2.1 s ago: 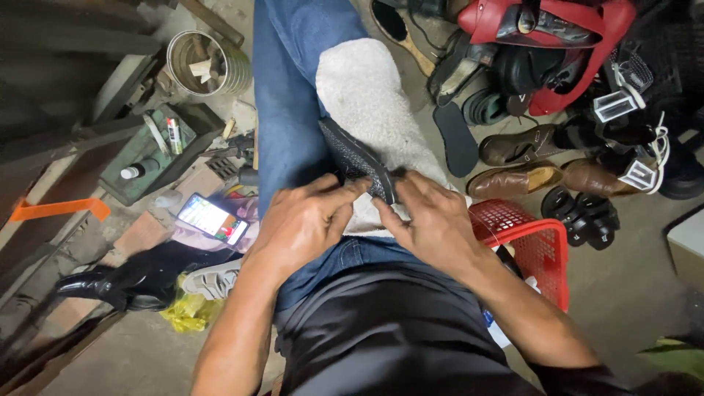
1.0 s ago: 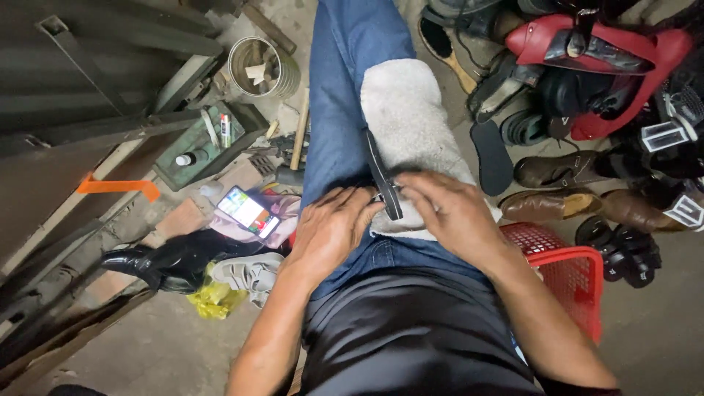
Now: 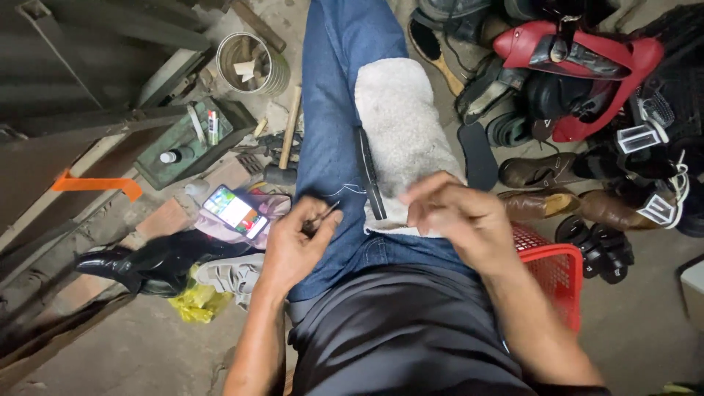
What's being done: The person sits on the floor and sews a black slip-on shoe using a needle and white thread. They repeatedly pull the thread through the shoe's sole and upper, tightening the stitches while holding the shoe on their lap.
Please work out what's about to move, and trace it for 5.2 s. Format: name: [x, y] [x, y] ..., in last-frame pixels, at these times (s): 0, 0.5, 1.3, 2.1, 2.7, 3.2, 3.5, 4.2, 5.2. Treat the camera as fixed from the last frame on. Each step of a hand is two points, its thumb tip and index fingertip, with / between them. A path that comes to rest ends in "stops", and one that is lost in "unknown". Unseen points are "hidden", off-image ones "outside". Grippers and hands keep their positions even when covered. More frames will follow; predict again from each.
black slip-on shoe: [370, 174] [386, 171] [375, 171] [375, 171] [394, 165] [411, 156] [413, 156] [402, 158] [374, 169]
sewing needle with handle: [327, 212] [365, 228] [306, 228] [354, 210] [389, 200] hidden hidden hidden [366, 193]
white thread: [348, 189] [341, 194] [358, 200] [371, 197] [403, 184] [428, 175] [431, 174] [415, 179] [384, 184]
left hand: [336, 218]/[330, 217] [382, 230]/[380, 235] [321, 233]/[323, 235] [366, 210]/[373, 205] [396, 196]/[402, 196] [398, 205]/[412, 191] [409, 199]/[433, 183] [386, 210]/[410, 190] [366, 197]/[362, 199]
right hand: [429, 216]/[421, 229] [395, 198]/[418, 211] [419, 198]/[432, 205] [413, 201]/[421, 226] [411, 207]/[441, 225] [452, 182]/[460, 198] [450, 183]/[455, 195] [431, 191]/[447, 200] [408, 205]/[399, 208]

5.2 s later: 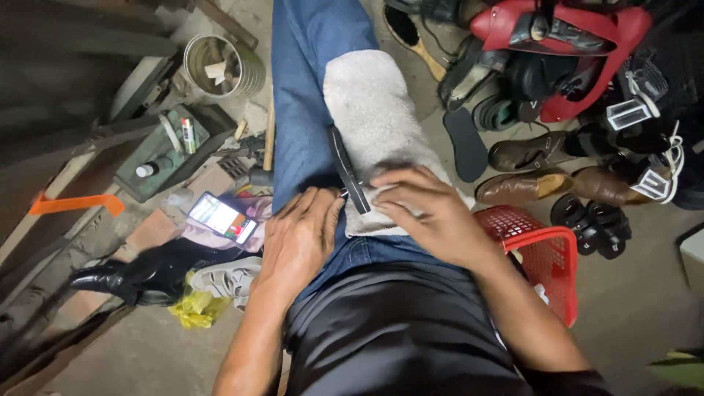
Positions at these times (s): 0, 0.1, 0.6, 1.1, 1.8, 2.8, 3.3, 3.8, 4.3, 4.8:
sewing needle with handle: [342, 195] [341, 196] [333, 203] [301, 217] [314, 206] [340, 232] [348, 195] [239, 219] [331, 208] [345, 209]
white thread: [359, 185] [357, 187] [362, 201] [325, 197] [328, 198] [318, 197] [342, 179] [303, 200] [285, 198] [290, 205]
left hand: [341, 199]/[339, 201] [343, 199]/[339, 200] [347, 213]/[332, 209] [326, 222]/[291, 213] [320, 213]/[316, 187] [352, 242]/[341, 264] [345, 195]/[347, 195] [252, 228]/[240, 215] [338, 214]/[348, 199] [347, 208]/[360, 197]
right hand: [385, 204]/[376, 208] [400, 216]/[389, 220] [378, 209]/[356, 181] [382, 214]/[374, 229] [346, 224]/[353, 172] [363, 200]/[365, 186] [364, 205]/[377, 200] [429, 157]/[437, 139] [417, 184]/[422, 227] [372, 208]/[390, 198]

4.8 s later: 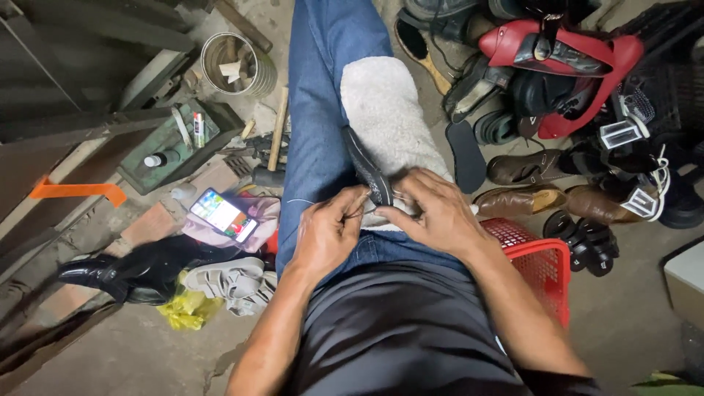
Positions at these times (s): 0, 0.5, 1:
black slip-on shoe: [367, 167] [366, 177] [424, 287]
sewing needle with handle: [355, 208] [358, 216] [435, 319]
white thread: [301, 201] [310, 216] [441, 301]
left hand: [357, 207]/[371, 197] [357, 218]/[368, 203] [396, 346]/[422, 328]
right hand: [382, 208]/[400, 199] [376, 215]/[385, 206] [483, 299]/[490, 319]

